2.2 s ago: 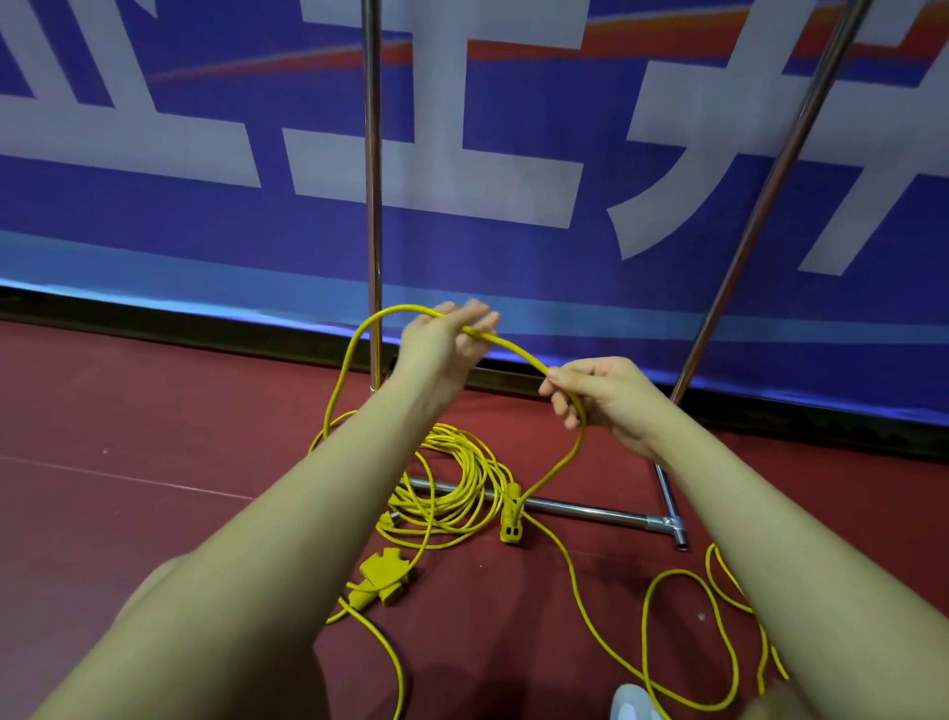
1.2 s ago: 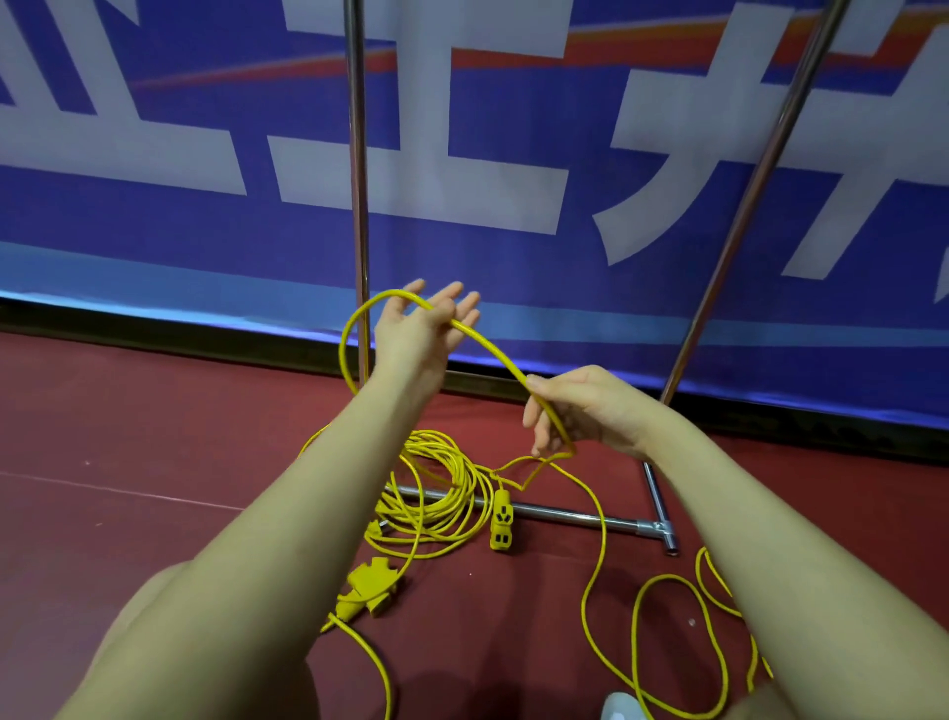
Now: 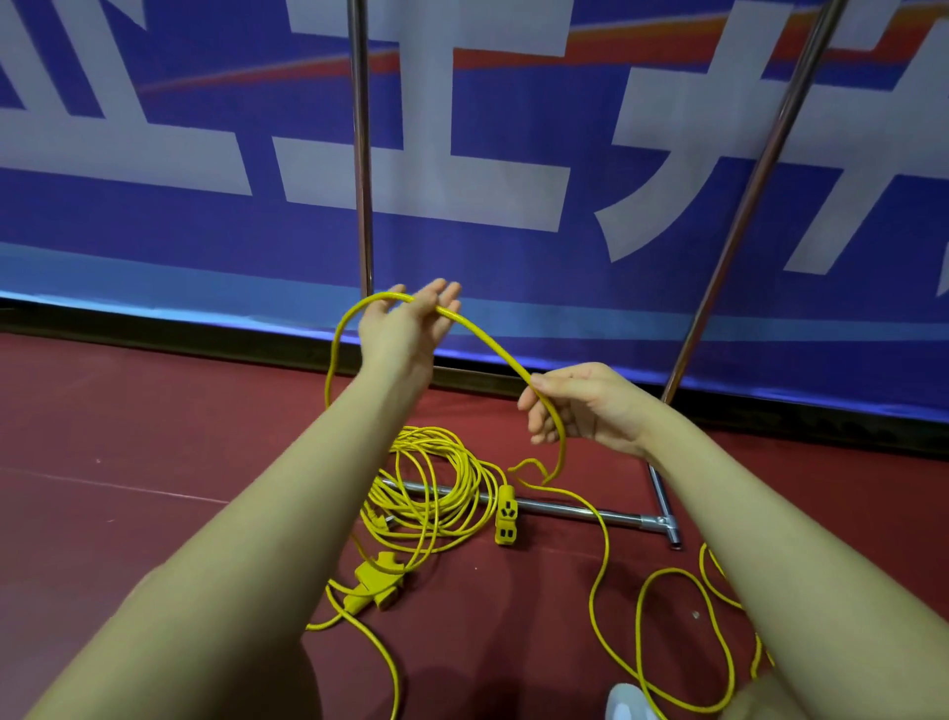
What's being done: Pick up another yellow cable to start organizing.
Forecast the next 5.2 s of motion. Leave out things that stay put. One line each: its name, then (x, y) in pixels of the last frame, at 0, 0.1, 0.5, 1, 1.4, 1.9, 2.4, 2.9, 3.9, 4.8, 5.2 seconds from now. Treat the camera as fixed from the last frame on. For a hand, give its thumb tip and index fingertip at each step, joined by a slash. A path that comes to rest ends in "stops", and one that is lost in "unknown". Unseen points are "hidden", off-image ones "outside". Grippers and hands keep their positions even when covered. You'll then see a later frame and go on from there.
yellow extension cable: (492, 344) (486, 343) (506, 364) (515, 364) (485, 357) (498, 367) (508, 358) (520, 352) (511, 363) (518, 362) (501, 347)
left hand: (439, 298)/(415, 285) (428, 302)/(424, 295) (488, 333)/(465, 312) (503, 335)/(479, 322) (423, 320)/(422, 316) (473, 337)/(447, 308) (490, 334)/(459, 312) (501, 313)/(463, 287) (498, 323)/(470, 297) (510, 333)/(488, 303) (453, 295)/(423, 292)

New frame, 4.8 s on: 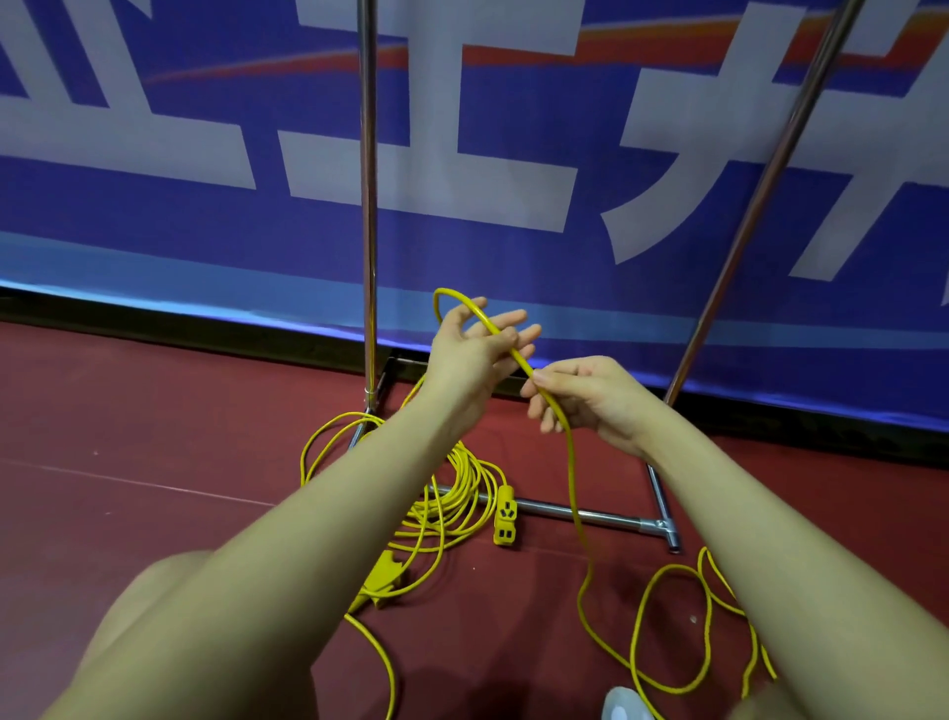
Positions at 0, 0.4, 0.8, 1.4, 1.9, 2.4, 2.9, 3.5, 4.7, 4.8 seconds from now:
yellow extension cable: (523, 364) (507, 348) (513, 359) (510, 363) (519, 374) (514, 359) (516, 350) (536, 347) (544, 368) (543, 365)
left hand: (516, 334)/(494, 303) (459, 294)/(428, 290) (497, 336)/(467, 299) (504, 333)/(476, 303) (507, 329)/(484, 310) (485, 305)/(459, 290) (476, 310)/(444, 284) (514, 316)/(476, 281) (527, 336)/(496, 309) (523, 333)/(497, 305)
right hand: (529, 376)/(520, 395) (538, 391)/(527, 413) (527, 379)/(510, 402) (517, 389)/(499, 406) (531, 395)/(512, 408) (537, 384)/(523, 404) (536, 370)/(520, 392) (546, 364)/(527, 389) (554, 386)/(543, 400) (552, 382)/(539, 398)

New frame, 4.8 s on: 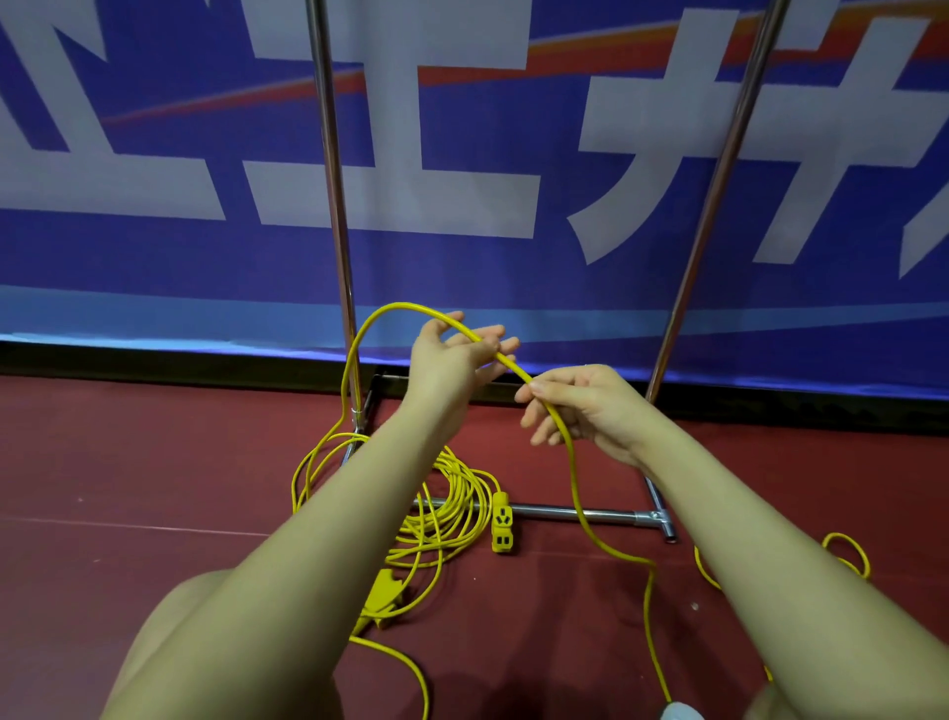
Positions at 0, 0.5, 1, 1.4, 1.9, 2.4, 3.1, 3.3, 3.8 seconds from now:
yellow extension cable: (517, 370) (511, 372) (496, 355) (514, 343) (515, 364) (496, 374) (504, 385) (509, 374) (516, 370)
left hand: (495, 341)/(468, 315) (480, 326)/(450, 322) (437, 311)/(411, 305) (468, 304)/(448, 295) (500, 331)/(485, 320) (472, 323)/(453, 324) (492, 344)/(458, 333) (492, 346)/(461, 315) (500, 346)/(474, 328)
right hand: (527, 386)/(515, 403) (535, 400)/(528, 418) (543, 394)/(534, 418) (537, 374)/(526, 395) (521, 376)/(511, 394) (518, 413)/(503, 412) (522, 404)/(513, 418) (517, 387)/(506, 407) (525, 385)/(516, 407)

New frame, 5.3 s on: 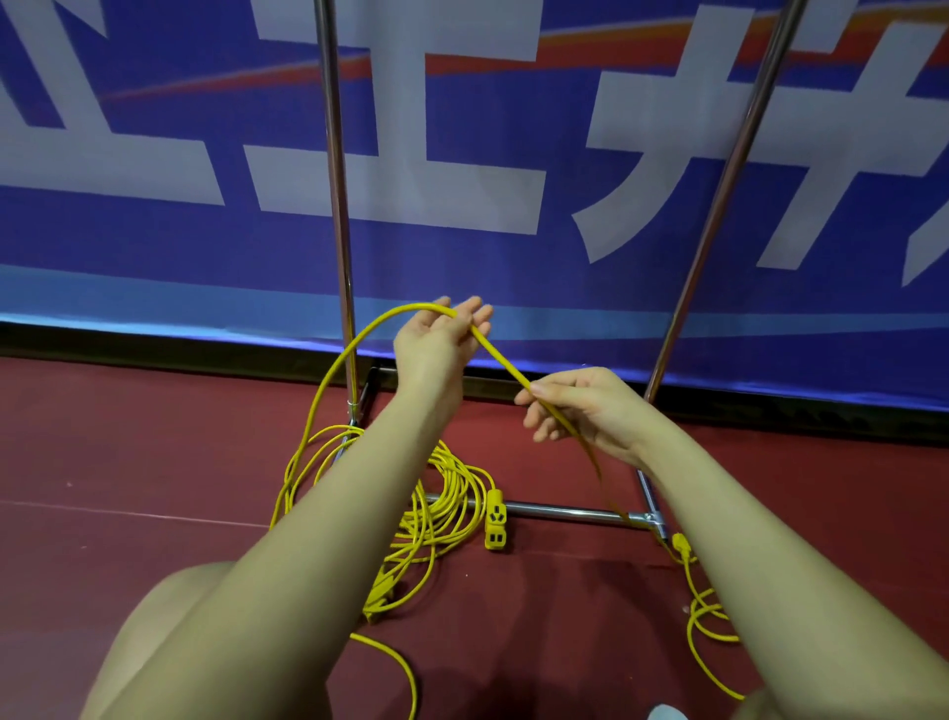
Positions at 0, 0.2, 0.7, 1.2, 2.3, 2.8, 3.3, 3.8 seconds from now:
yellow extension cable: (503, 361) (489, 367) (507, 348) (513, 353) (528, 369) (509, 347) (513, 359) (533, 369)
left hand: (469, 313)/(456, 300) (436, 313)/(420, 303) (451, 306)/(452, 296) (473, 309)/(462, 297) (521, 345)/(500, 319) (448, 306)/(416, 293) (464, 315)/(432, 294) (507, 331)/(485, 317)
right hand: (529, 387)/(516, 402) (536, 406)/(529, 420) (538, 391)/(534, 418) (538, 389)/(529, 420) (536, 380)/(532, 400) (559, 395)/(554, 419) (542, 390)/(542, 433) (542, 373)/(531, 418)

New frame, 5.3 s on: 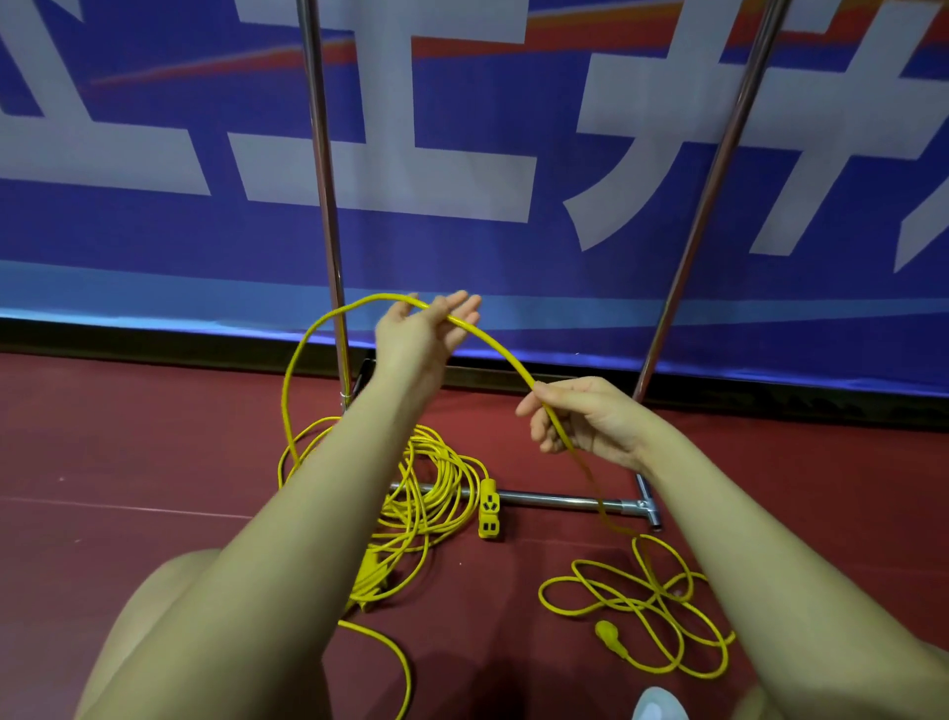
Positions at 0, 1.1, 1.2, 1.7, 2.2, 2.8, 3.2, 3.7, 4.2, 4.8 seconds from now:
yellow extension cable: (504, 353) (511, 366) (507, 359) (522, 362) (509, 361) (510, 342) (549, 279) (556, 330) (492, 342) (501, 331)
left hand: (449, 304)/(432, 295) (497, 320)/(470, 302) (482, 310)/(456, 290) (512, 337)/(492, 312) (473, 315)/(458, 310) (465, 308)/(455, 298) (504, 371)/(519, 353) (549, 388)/(552, 395) (469, 295)/(477, 300) (472, 294)/(462, 280)
right hand: (529, 389)/(517, 415) (527, 389)/(511, 405) (528, 384)/(509, 402) (527, 379)/(507, 399) (530, 397)/(515, 407) (522, 394)/(513, 417) (555, 316)/(531, 318) (576, 265)/(526, 284) (523, 325)/(490, 355) (511, 349)/(498, 374)

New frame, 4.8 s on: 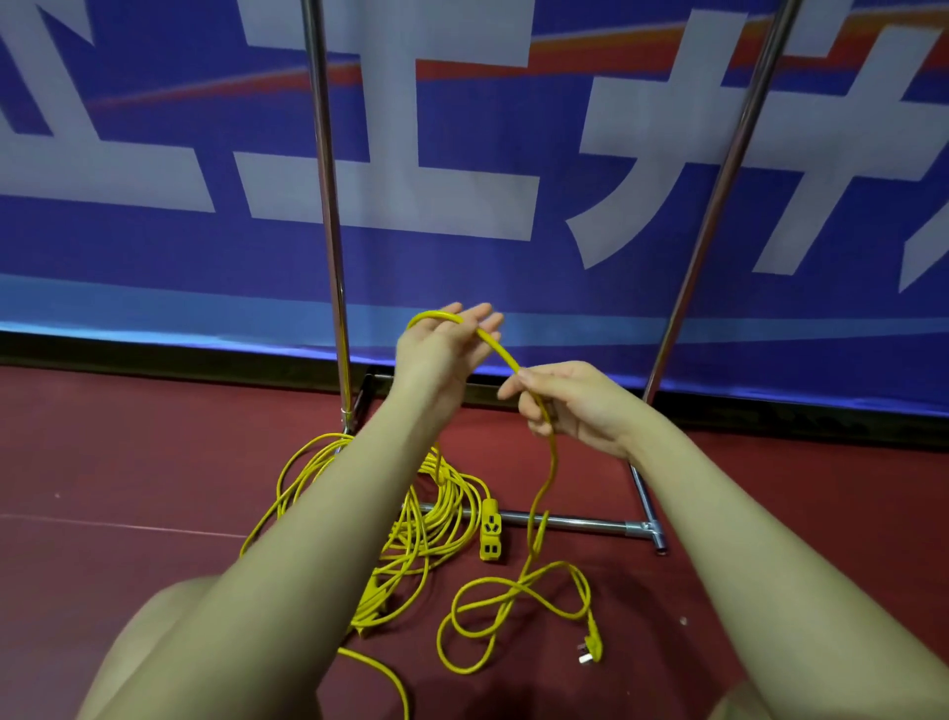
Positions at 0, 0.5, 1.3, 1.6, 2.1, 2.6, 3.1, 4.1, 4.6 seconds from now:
yellow extension cable: (504, 355) (505, 377) (505, 362) (528, 360) (513, 348) (506, 338) (524, 331) (548, 360) (535, 299)
left hand: (475, 318)/(465, 302) (480, 352)/(475, 336) (453, 315)/(435, 305) (500, 320)/(482, 311) (470, 295)/(453, 290) (437, 293)/(417, 287) (462, 285)/(438, 268) (529, 324)/(506, 304) (482, 305)/(500, 314)
right hand: (514, 374)/(501, 399) (515, 388)/(505, 419) (538, 395)/(532, 425) (541, 382)/(533, 402) (544, 385)/(541, 410) (564, 383)/(564, 413) (569, 378)/(570, 418) (558, 371)/(554, 399) (586, 331)/(569, 347)

